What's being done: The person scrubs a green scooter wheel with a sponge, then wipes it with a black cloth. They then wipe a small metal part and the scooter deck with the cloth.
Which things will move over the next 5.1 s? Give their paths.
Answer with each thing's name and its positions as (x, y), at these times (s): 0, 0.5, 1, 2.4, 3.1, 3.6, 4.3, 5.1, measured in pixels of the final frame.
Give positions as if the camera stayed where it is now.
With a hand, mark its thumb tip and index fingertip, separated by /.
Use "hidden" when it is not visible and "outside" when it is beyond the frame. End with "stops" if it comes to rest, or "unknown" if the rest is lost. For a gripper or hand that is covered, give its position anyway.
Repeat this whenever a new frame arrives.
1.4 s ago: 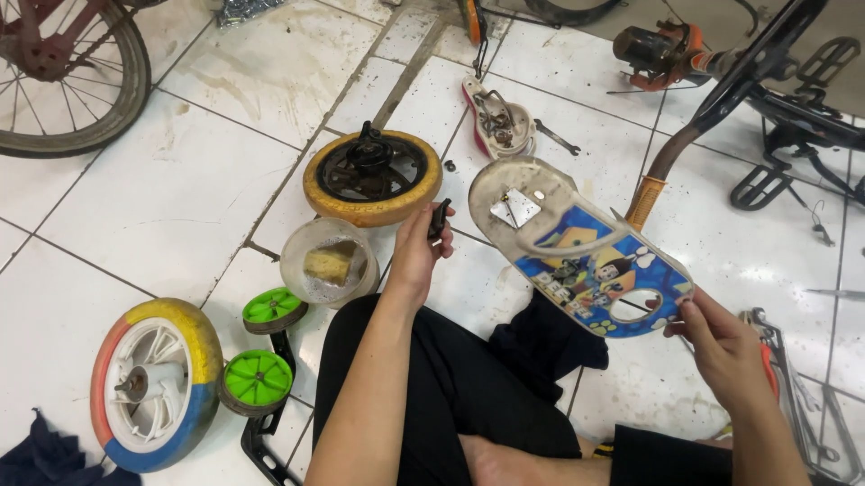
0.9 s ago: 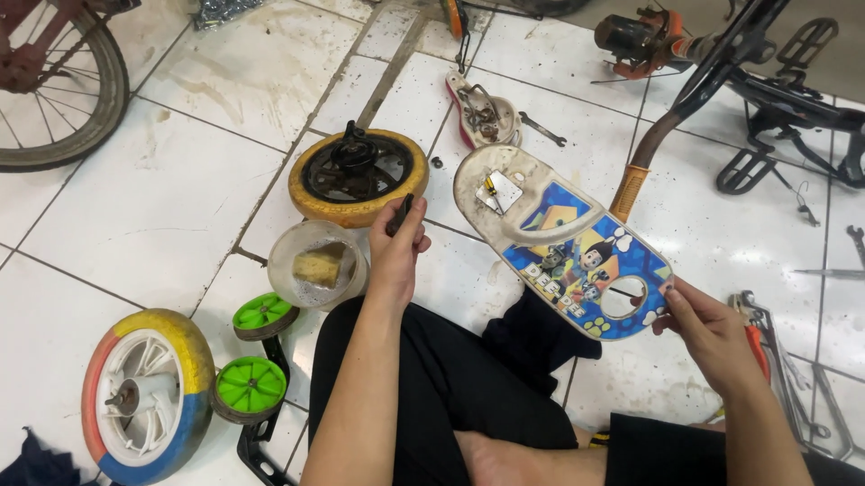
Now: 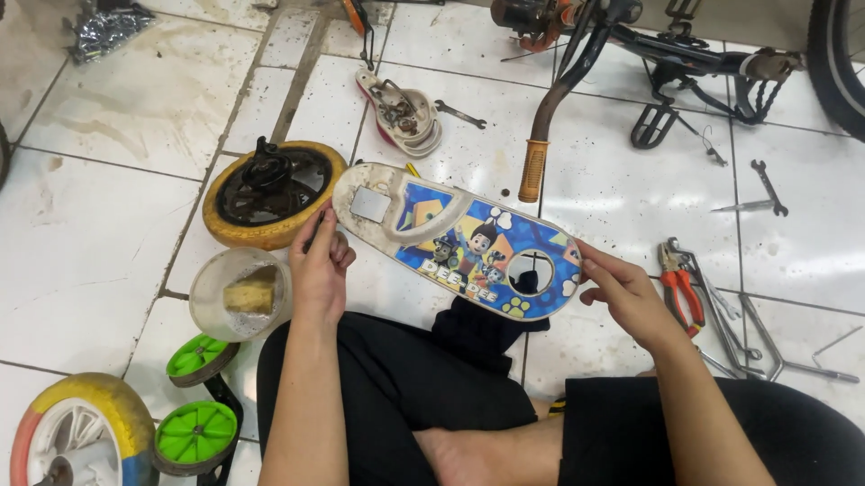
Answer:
blue and white cartoon-printed plastic deck: (458, 244) (463, 245) (467, 247) (490, 245) (479, 242) (473, 242) (475, 246) (487, 253)
small black metal part: (309, 239) (315, 237) (318, 241) (335, 237) (336, 236) (333, 233) (347, 235) (355, 251)
left hand: (332, 211)/(333, 198) (336, 212)/(337, 199) (343, 216)/(342, 202) (359, 218)/(365, 224) (386, 226)/(356, 237) (384, 221)/(348, 230) (382, 219)/(362, 233) (385, 234)/(377, 238)
right hand: (588, 263)/(577, 241) (583, 257)/(580, 238) (588, 257)/(584, 241) (571, 273)/(591, 227) (564, 270)/(591, 227) (571, 262)/(591, 221) (582, 243)/(591, 228) (597, 239)/(597, 234)

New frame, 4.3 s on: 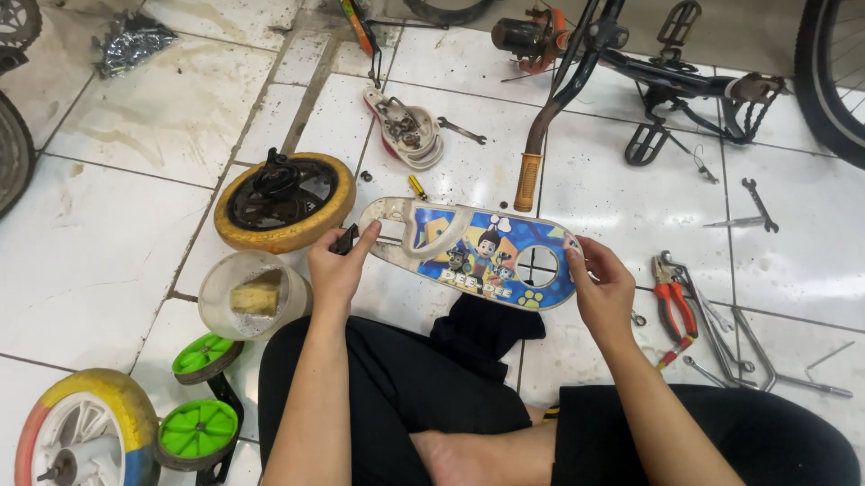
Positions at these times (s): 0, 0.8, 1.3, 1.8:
blue and white cartoon-printed plastic deck: (468, 252) (479, 259) (488, 284) (498, 285)
small black metal part: (345, 240) (352, 256) (294, 278) (203, 368)
left hand: (378, 225)/(360, 239) (381, 239)/(374, 244) (290, 286)/(281, 256) (236, 370)/(206, 364)
right hand: (569, 251)/(578, 237) (585, 248)/(585, 244) (576, 266)/(577, 262) (583, 272)/(588, 269)

